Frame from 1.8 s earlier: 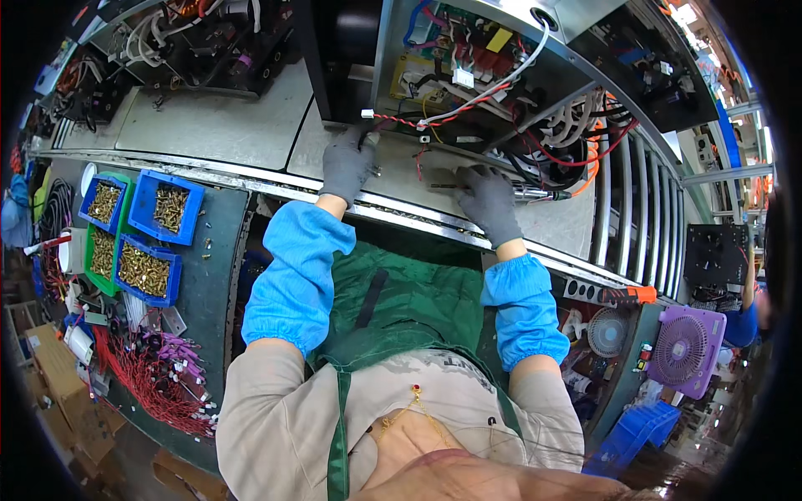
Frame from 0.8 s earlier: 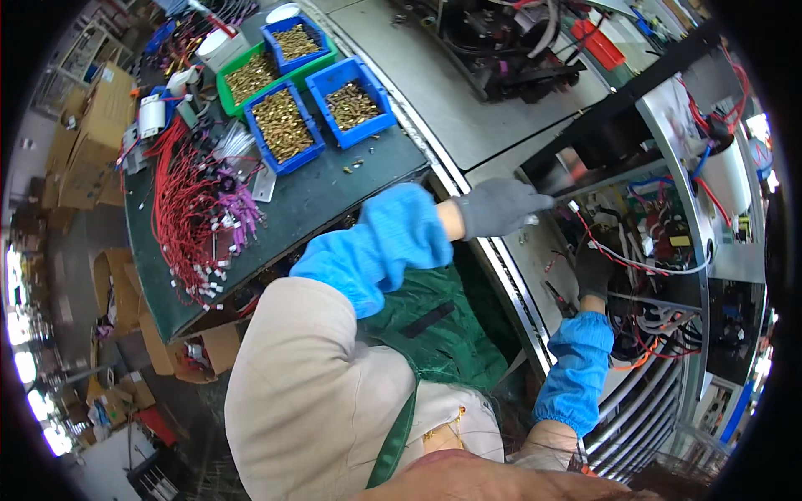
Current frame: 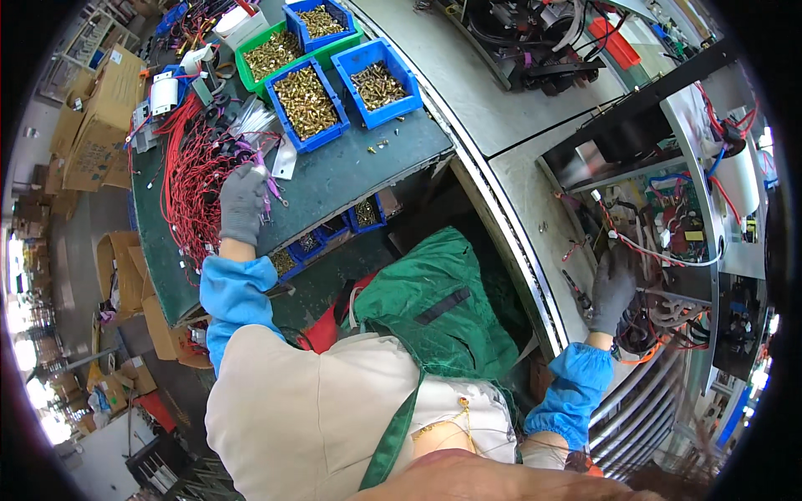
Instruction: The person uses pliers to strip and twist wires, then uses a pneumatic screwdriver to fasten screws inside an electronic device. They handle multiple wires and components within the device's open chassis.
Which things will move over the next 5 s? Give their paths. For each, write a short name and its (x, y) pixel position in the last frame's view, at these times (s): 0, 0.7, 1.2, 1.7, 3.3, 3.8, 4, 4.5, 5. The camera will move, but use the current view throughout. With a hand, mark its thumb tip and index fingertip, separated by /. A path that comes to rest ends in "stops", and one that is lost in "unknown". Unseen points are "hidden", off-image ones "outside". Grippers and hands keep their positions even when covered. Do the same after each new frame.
short purple-sleeved wire with ring terminals: (269, 185) (492, 231) (511, 242) (523, 245) hidden hidden (560, 234) (546, 259) (550, 254)
left hand: (262, 176)/(266, 174) (491, 252)/(499, 246) (506, 258)/(504, 252) (494, 232)/(504, 230) (555, 176)/(554, 170) (559, 198)/(562, 190) (558, 220)/(566, 217) (548, 244)/(557, 235) (547, 243)/(546, 239)
right hand: (607, 256)/(615, 247) (504, 255)/(504, 243) (527, 263)/(526, 251) (544, 263)/(539, 254) (546, 253)/(548, 243) (552, 269)/(555, 264) (568, 265)/(569, 259) (561, 260)/(557, 258) (563, 257)/(558, 256)

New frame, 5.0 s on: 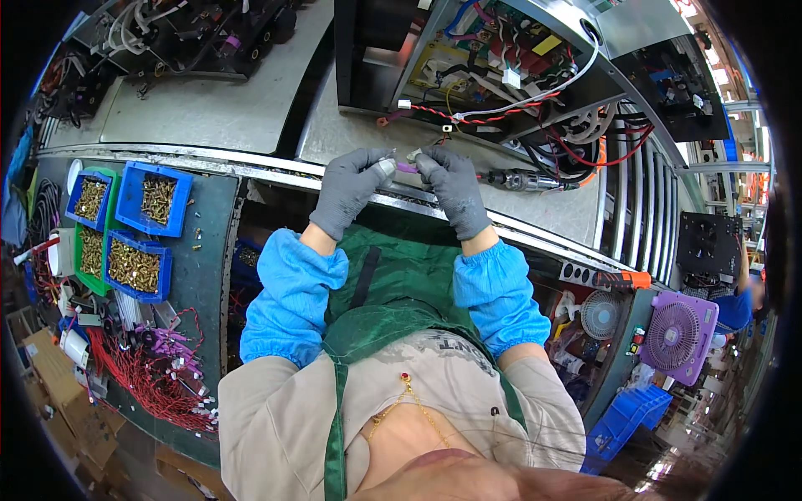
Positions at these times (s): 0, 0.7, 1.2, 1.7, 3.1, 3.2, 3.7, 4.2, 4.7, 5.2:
short purple-sleeved wire with ring terminals: (406, 168) (406, 184) (409, 192) (412, 200) (435, 178) (437, 172) (429, 171) (421, 171) (431, 174) (421, 171)
red wire with purple-sleeved terminal: hidden hidden hidden hidden hidden hidden hidden hidden (508, 125) (485, 142)
left hand: (390, 165)/(390, 159) (404, 177)/(401, 174) (410, 200)/(411, 190) (404, 183)/(404, 178) (436, 157)/(431, 145) (437, 152)/(435, 140) (435, 144)/(433, 143) (423, 148)/(421, 146) (438, 153)/(434, 148) (428, 152)/(424, 145)
right hand: (420, 159)/(418, 158) (411, 165)/(412, 152) (417, 188)/(419, 187) (450, 164)/(438, 151) (449, 155)/(447, 150) (453, 153)/(450, 149) (504, 113)/(514, 114) (508, 109)/(521, 103) (500, 133)/(502, 130) (496, 158)/(493, 154)

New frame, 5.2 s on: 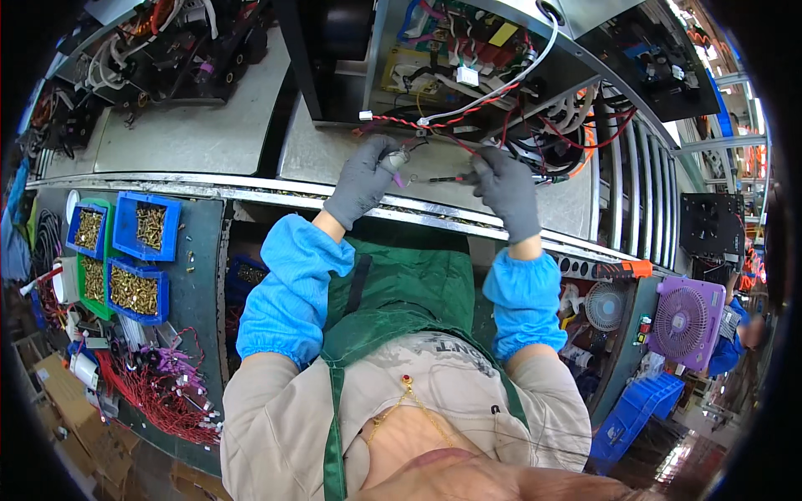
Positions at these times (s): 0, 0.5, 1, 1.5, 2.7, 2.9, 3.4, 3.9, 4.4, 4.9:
short purple-sleeved wire with ring terminals: (399, 179) (397, 182) (399, 185) (401, 188) (398, 174) (394, 172) (399, 149) (399, 152) (385, 143) hidden
red wire with purple-sleeved terminal: (461, 143) (429, 141) (426, 150) (429, 144) (418, 135) (416, 134) (419, 106) (427, 103) (417, 105) hidden
left hand: (403, 159)/(400, 152) (400, 161)/(396, 153) (397, 160)/(398, 150) (397, 165)/(391, 156) (396, 152)/(390, 140) (396, 148)/(390, 137) (398, 125)/(393, 127) (398, 129)/(394, 132) (384, 121)/(386, 122) (384, 131)/(389, 118)
right hand: (473, 158)/(471, 154) (431, 143)/(427, 141) (436, 163)/(428, 154) (452, 141)/(445, 137) (406, 139)/(416, 137) (425, 131)/(441, 133) (420, 137)/(427, 133) (415, 139)/(420, 128) (420, 145)/(426, 132) (406, 134)/(412, 132)

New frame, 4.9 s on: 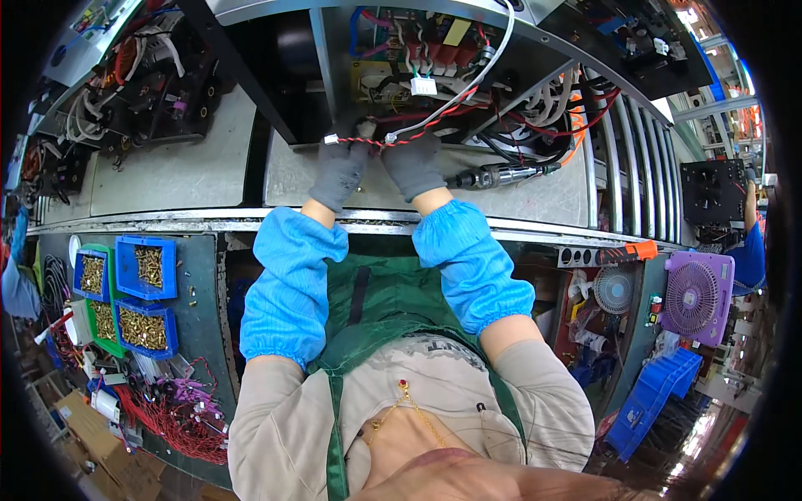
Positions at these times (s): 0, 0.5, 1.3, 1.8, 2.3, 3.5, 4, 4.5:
left hand: (362, 144)/(365, 131) (364, 144)/(368, 130) (362, 141)/(367, 118) (358, 150)/(362, 131) (364, 141)/(364, 118) (385, 135)/(382, 132) (399, 149)/(387, 136) (398, 147)/(388, 132)
right hand: (386, 143)/(393, 140) (484, 137)/(488, 129) (497, 142)/(490, 128) (484, 143)/(479, 132) (477, 140)/(477, 132) (411, 138)/(416, 129) stops

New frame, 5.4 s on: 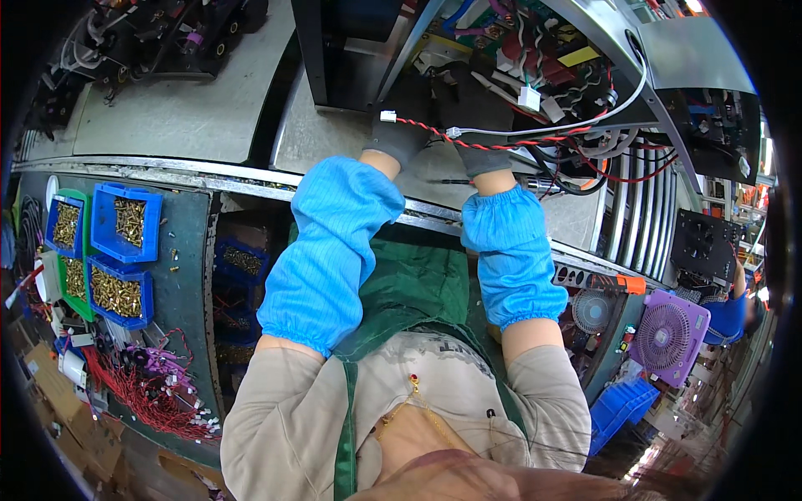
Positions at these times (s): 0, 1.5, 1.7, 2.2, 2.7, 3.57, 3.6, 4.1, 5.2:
pneumatic screwdriver with orange coiled hose: (526, 183) (545, 315) (480, 285) (456, 232) (446, 223) (416, 219) (415, 219) (418, 219) (426, 213)
right hand: (447, 121)/(454, 117) (547, 351)/(529, 311) (503, 320)/(482, 254) (454, 253)/(473, 190) (451, 235)/(457, 179) (403, 223)/(437, 166) (404, 222)/(438, 167) (412, 218)/(439, 166) (444, 209)/(414, 192)

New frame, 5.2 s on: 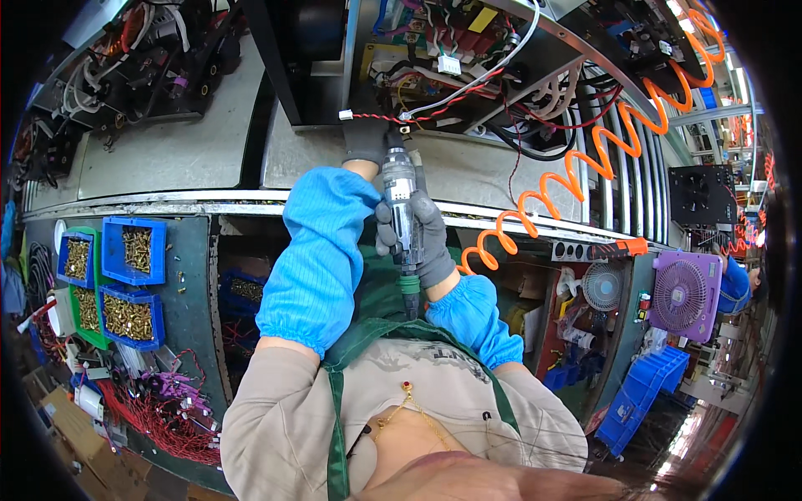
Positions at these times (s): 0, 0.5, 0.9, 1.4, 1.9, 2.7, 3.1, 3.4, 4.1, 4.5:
pneumatic screwdriver with orange coiled hose: (401, 203) (397, 202) (402, 204) (441, 238) (466, 212) (476, 173) stops
left hand: (391, 129)/(382, 124) (387, 131)/(378, 127) (389, 129)/(380, 124) (383, 125)/(374, 120) (426, 143)/(419, 129) (529, 199)/(536, 168) (443, 138)/(449, 140) (444, 134)/(429, 128) (456, 133)/(450, 146) (432, 121)/(419, 125)
right hand: (419, 199)/(390, 189) (402, 196)/(403, 163) (412, 196)/(399, 172) (471, 236)/(434, 206) (461, 230)/(474, 196) (481, 198)/(482, 176) (484, 148)/(486, 134) (481, 145)/(482, 139) (471, 146)/(469, 140) (466, 137)/(465, 139)

